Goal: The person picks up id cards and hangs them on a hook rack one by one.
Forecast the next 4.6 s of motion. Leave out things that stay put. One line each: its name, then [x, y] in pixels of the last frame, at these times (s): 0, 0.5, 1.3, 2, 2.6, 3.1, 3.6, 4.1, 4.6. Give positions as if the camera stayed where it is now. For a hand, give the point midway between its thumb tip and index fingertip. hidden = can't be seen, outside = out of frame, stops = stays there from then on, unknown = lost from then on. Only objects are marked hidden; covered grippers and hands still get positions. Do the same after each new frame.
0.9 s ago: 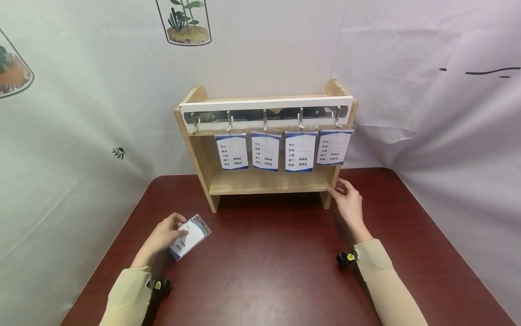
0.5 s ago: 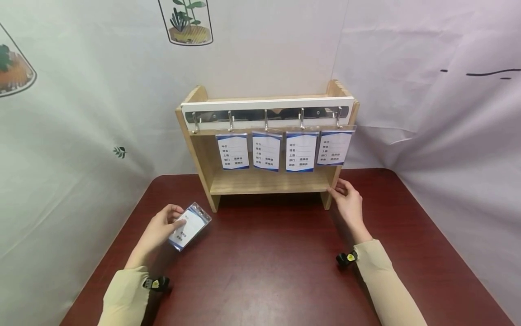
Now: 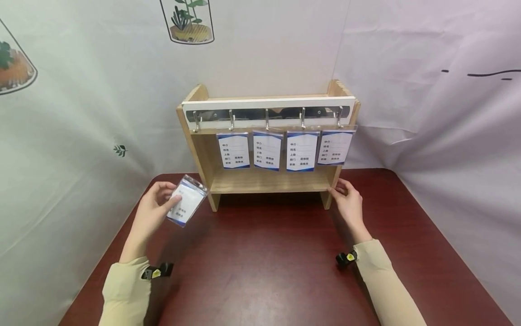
white and blue id card: [186, 200] [188, 174] [192, 152] [192, 155] [190, 155] [187, 155] [189, 155] [193, 156] [197, 156]
left hand: [171, 193] [169, 166] [172, 140] [173, 140] [170, 140] [169, 139] [171, 140] [174, 142] [178, 143]

